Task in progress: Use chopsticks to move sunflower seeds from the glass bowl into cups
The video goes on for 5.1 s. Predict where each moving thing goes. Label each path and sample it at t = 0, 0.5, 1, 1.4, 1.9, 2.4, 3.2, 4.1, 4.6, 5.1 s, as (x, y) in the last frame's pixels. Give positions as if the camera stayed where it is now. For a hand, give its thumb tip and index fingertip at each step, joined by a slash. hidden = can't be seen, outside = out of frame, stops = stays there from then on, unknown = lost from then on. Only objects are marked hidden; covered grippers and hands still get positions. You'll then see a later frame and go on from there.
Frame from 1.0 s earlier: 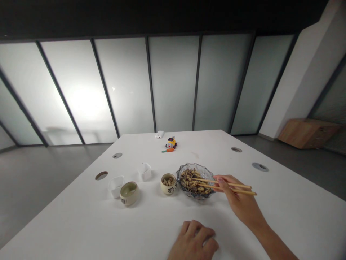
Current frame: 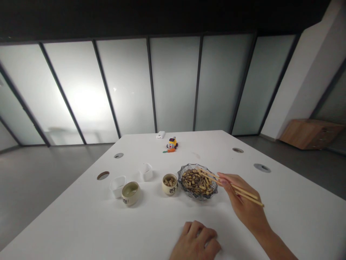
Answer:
pair of wooden chopsticks: (229, 186) (213, 194) (228, 187) (230, 187) (224, 184) (226, 185) (220, 190) (225, 184) (215, 191) (222, 186)
right hand: (223, 181)/(217, 176) (207, 190)/(201, 189) (219, 181)/(214, 182) (227, 177)/(221, 184) (219, 177)/(216, 181) (221, 179)/(218, 181) (215, 185)/(210, 186) (223, 178)/(219, 180) (211, 186)/(206, 188) (217, 182)/(214, 184)

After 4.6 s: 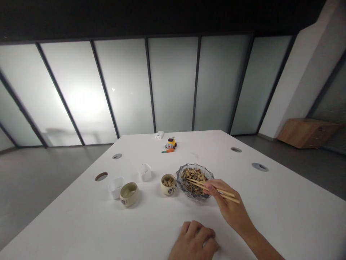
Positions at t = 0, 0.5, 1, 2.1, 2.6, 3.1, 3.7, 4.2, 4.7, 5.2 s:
pair of wooden chopsticks: (212, 190) (220, 185) (223, 189) (235, 200) (217, 214) (220, 221) (222, 224) (226, 215) (228, 198) (233, 194)
cream ceramic cup with seeds: (168, 184) (168, 184) (168, 184) (168, 184) (171, 184) (231, 173) (241, 181) (236, 177) stops
left hand: (221, 259)/(213, 245) outside/(213, 245) outside/(214, 246) (174, 203)/(168, 182) (179, 194)/(173, 174) (255, 184)/(237, 165) (264, 195)/(249, 173) (258, 166)/(246, 156) (139, 165)/(136, 164) (134, 199)/(131, 184)
right hand: (209, 186)/(203, 187) (215, 181)/(212, 183) (221, 179)/(216, 187) (235, 193)/(226, 197) (212, 212)/(203, 208) (212, 214)/(203, 207) (217, 219)/(199, 205) (217, 208)/(206, 201) (225, 196)/(213, 197) (235, 187)/(227, 194)

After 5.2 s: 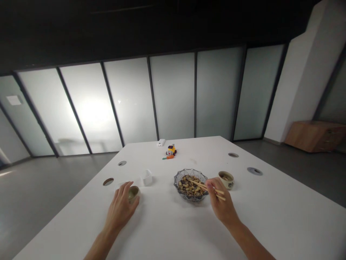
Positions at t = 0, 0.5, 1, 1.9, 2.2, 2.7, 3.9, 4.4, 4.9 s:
empty cream ceramic cup: (134, 194) (137, 192) (142, 192) (144, 190) stops
left hand: (135, 195)/(133, 183) (139, 195)/(138, 185) (144, 196)/(142, 185) stops
right hand: (208, 183)/(205, 189) (208, 181)/(206, 187) (209, 180)/(207, 188) (207, 181)/(206, 188) (202, 183)/(202, 189) (200, 184)/(200, 190) (199, 185)/(199, 191) (201, 183)/(201, 189) (210, 175)/(207, 182)

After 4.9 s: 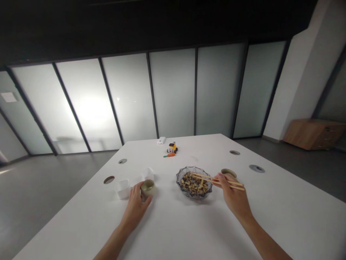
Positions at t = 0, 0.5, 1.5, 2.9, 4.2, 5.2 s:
pair of wooden chopsticks: (218, 181) (218, 181) (218, 182) (215, 184) (210, 187) (213, 188)
empty cream ceramic cup: (148, 188) (147, 188) (146, 188) (146, 188) (153, 189) (141, 186)
left hand: (149, 195)/(146, 185) (148, 194)/(142, 181) (147, 194)/(143, 182) (147, 195)/(144, 183) (152, 197)/(150, 183) (145, 186)/(151, 178)
right hand: (218, 173)/(214, 180) (219, 173)/(215, 179) (220, 173)/(215, 180) (216, 176)/(212, 183) (211, 181)/(207, 188) (213, 181)/(210, 188)

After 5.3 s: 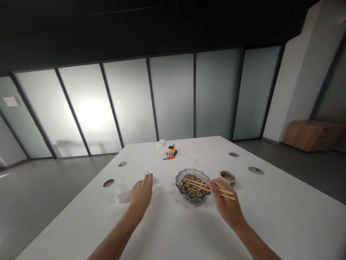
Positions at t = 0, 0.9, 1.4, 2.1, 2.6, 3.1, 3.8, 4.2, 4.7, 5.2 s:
pair of wooden chopsticks: (209, 188) (208, 189) (195, 198) (201, 191) (199, 189) (198, 188) (196, 190) stops
white square plastic cup: (146, 176) (167, 192) (164, 193) stops
left hand: (146, 185)/(152, 178) (166, 197)/(171, 193) (196, 238)/(199, 227) (193, 235)/(194, 230) stops
right hand: (210, 182)/(207, 189) (209, 183)/(206, 190) (197, 196)/(191, 200) (200, 188)/(196, 191) (199, 186)/(196, 189) (196, 187)/(194, 190) (198, 187)/(193, 189) (199, 189)/(194, 192) (193, 190)/(191, 194) (195, 190)/(191, 191)

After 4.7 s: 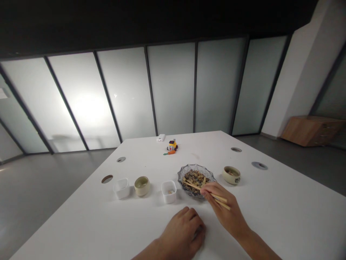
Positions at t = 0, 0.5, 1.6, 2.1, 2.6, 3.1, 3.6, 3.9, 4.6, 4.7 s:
pair of wooden chopsticks: (207, 194) (207, 191) (208, 196) (214, 190) (213, 192) (211, 192) (210, 192) (201, 202) (218, 185) (217, 185)
right hand: (204, 190)/(200, 194) (205, 190)/(200, 191) (207, 195)/(202, 197) (211, 184)/(208, 189) (208, 187)/(206, 191) (206, 189)/(202, 192) (209, 190)/(203, 191) (200, 200)/(195, 203) (214, 181)/(213, 185) (213, 182)/(211, 185)

